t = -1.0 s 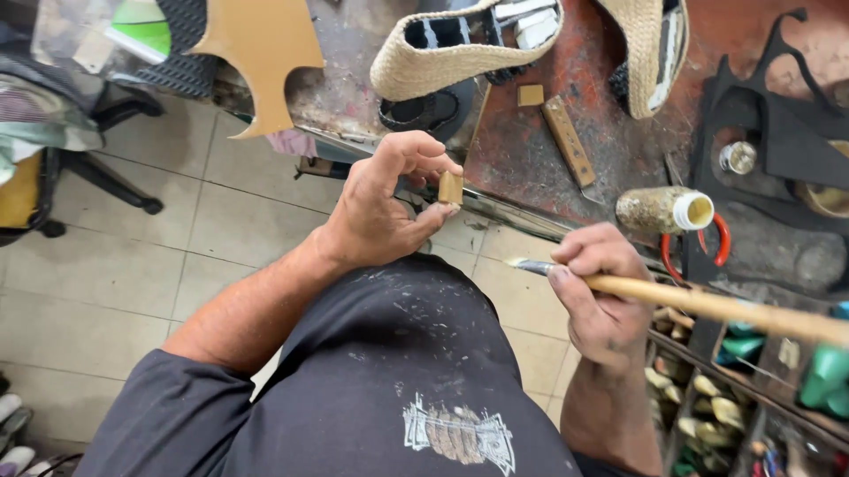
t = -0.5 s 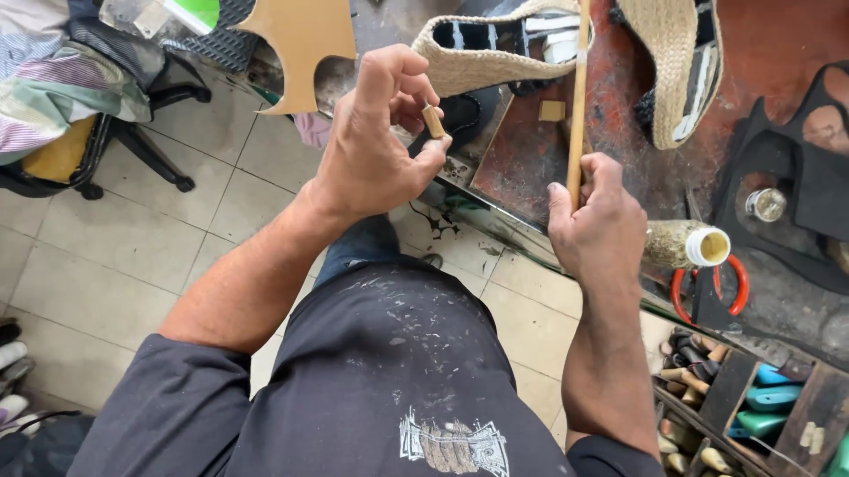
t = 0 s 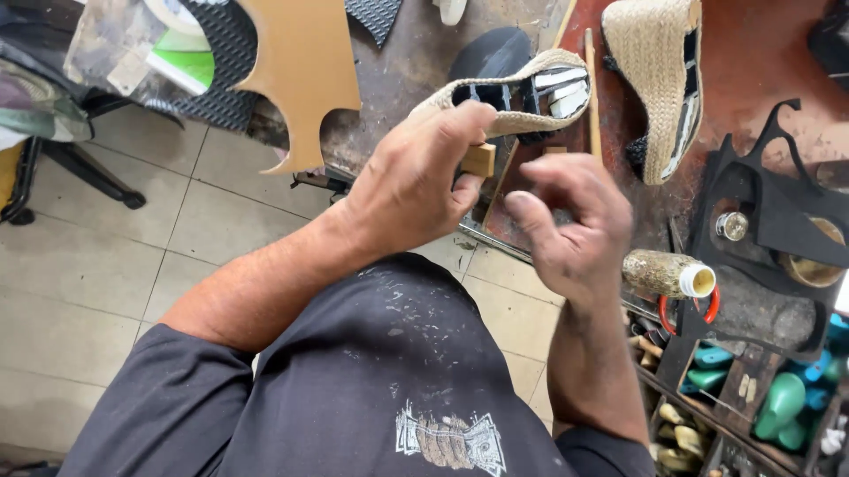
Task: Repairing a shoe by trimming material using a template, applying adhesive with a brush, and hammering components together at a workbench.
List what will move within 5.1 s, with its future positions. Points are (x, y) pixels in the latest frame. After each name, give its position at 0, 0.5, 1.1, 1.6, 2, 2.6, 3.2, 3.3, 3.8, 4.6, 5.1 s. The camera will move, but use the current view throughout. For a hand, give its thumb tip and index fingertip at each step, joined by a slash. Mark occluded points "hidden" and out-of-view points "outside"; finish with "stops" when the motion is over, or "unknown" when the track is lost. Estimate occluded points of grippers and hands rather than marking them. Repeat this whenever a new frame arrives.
small tan rubber block: (479, 160) (502, 92) (465, 93) (454, 93) (456, 92) (463, 104) (461, 101) (461, 100) (469, 104) stops
left hand: (463, 156)/(484, 117) (320, 246)/(327, 219) (310, 324)/(305, 331) (318, 283)/(312, 223) (498, 143)/(419, 11) (487, 165)/(415, 23) (486, 161)/(407, 20) (491, 158)/(410, 21) (489, 164)/(416, 15) (476, 158)/(414, 14) (487, 158)/(406, 36)
right hand: (515, 193)/(527, 174) (516, 97)/(522, 86) (473, 92)/(479, 79) (476, 94)/(457, 93) (477, 99)/(451, 90) (496, 108)/(462, 103) (476, 103)/(482, 117) (468, 116)/(444, 72) (480, 100)/(468, 102) (484, 99)/(468, 111) (666, 46)/(639, 54)

